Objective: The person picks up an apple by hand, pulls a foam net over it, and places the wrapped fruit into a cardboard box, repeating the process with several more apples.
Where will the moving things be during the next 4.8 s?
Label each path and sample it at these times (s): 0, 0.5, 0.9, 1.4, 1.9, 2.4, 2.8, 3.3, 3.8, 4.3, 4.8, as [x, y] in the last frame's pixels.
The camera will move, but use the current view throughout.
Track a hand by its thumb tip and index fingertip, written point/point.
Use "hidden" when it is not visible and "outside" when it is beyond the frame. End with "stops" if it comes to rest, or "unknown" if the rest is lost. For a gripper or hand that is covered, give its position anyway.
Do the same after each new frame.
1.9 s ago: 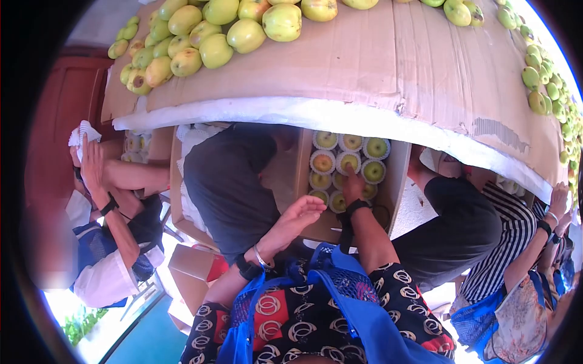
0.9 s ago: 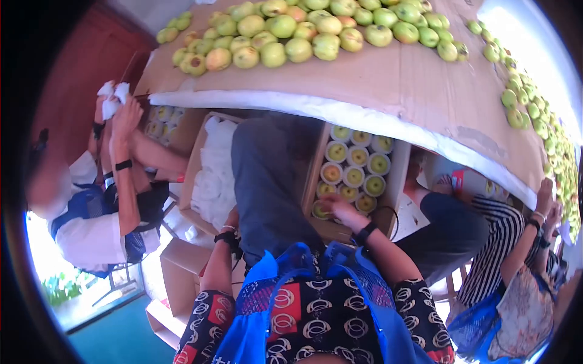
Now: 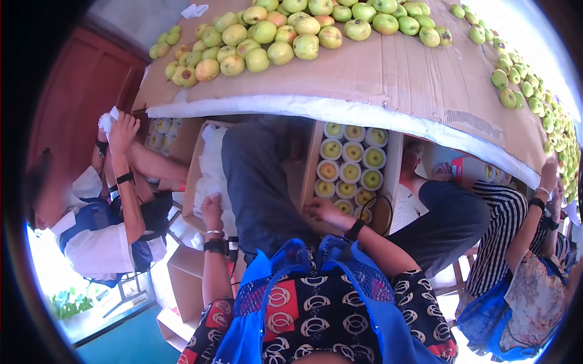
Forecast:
white foam net sleeve: hidden [305, 174] [319, 168] [324, 162] [329, 155] [345, 139] [342, 149] [341, 146] [343, 154] [361, 61] [281, 22]
left hand: [218, 195]/[215, 194] [296, 167]/[300, 153] [314, 164]/[316, 153] [319, 164]/[317, 155] [303, 158]/[308, 156] [323, 163]/[307, 138] [317, 155]/[318, 142] [324, 166]/[322, 151] [354, 179]/[345, 131] [373, 79]/[378, 81] [305, 27]/[300, 41]
right hand: [307, 212]/[305, 209] [329, 156]/[316, 153] [329, 168]/[327, 158] [337, 158]/[342, 151] [361, 137]/[360, 139] [357, 135]/[360, 136] [364, 130]/[368, 127] [337, 156]/[349, 127] [344, 134]/[345, 120] [364, 15]/[353, 24] outside/[405, 3]

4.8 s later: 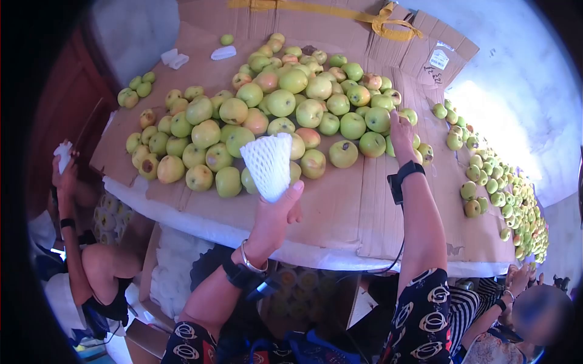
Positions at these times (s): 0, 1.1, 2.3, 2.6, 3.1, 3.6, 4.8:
white foam net sleeve: [269, 166] [366, 210] [343, 248] [343, 252] [346, 225] [340, 229] [337, 202]
green apple: [378, 119] [421, 221] [399, 228] [386, 246] [367, 231] [367, 232] [345, 222]
left hand: [297, 183]/[288, 202] [359, 219]/[364, 205] [332, 239]/[329, 240] [338, 243]/[338, 244] [333, 229]/[336, 221] [348, 227]/[347, 218] [345, 233]/[328, 213]
right hand: [395, 113]/[397, 117] [445, 227]/[424, 208] [426, 229]/[393, 211] [413, 247]/[381, 227] [390, 234]/[362, 212] [396, 233]/[367, 214] [333, 235]/[362, 206]

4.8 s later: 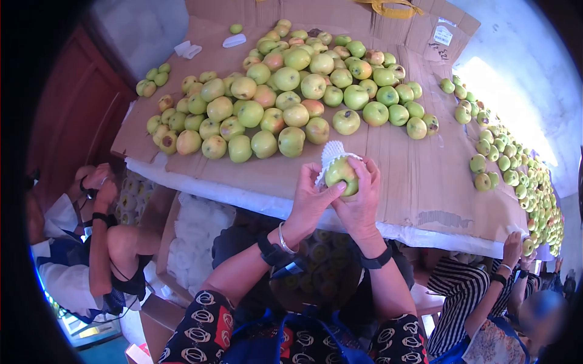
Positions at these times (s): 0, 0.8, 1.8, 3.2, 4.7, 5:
white foam net sleeve: [332, 157] [326, 152] [346, 161] [356, 162] [328, 180] [316, 191]
green apple: [342, 177] [322, 163] [345, 170] [357, 166] [330, 181] [316, 190]
left hand: [341, 186]/[326, 168] [322, 175]/[316, 154] [321, 175]/[320, 159] [338, 196]/[329, 176] [261, 139]/[285, 127] [288, 153]/[305, 147]
right hand: [331, 190]/[354, 158] [346, 184]/[350, 177] [333, 189]/[360, 158] [357, 183]/[352, 161] [341, 186]/[329, 168] [326, 196]/[317, 176]

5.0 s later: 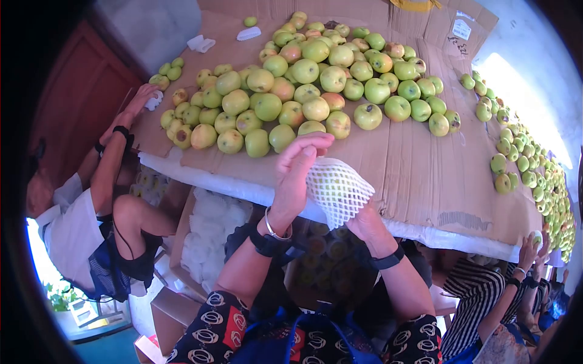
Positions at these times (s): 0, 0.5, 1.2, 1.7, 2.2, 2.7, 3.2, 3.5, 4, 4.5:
white foam net sleeve: [338, 189] [338, 189] [331, 180] [350, 190] [350, 192] [335, 180] [342, 180] [348, 178] [352, 180] [345, 179]
green apple: [338, 188] [338, 188] [329, 178] [346, 188] [346, 191] [335, 179] [340, 180] stops
left hand: [309, 148]/[328, 142] [310, 149]/[334, 151] [308, 148]/[339, 148] [325, 162]/[347, 162] [327, 162]/[346, 161] [311, 154]/[336, 151] [313, 159]/[334, 153] [318, 157]/[339, 156] [319, 155]/[337, 151] [319, 159]/[339, 156]
right hand: [349, 194]/[339, 173] [344, 191]/[337, 170] [384, 180]/[378, 170] [351, 206]/[367, 184] [345, 202]/[363, 175] [363, 209]/[387, 160] [328, 207]/[355, 162] [330, 205]/[350, 166] stops

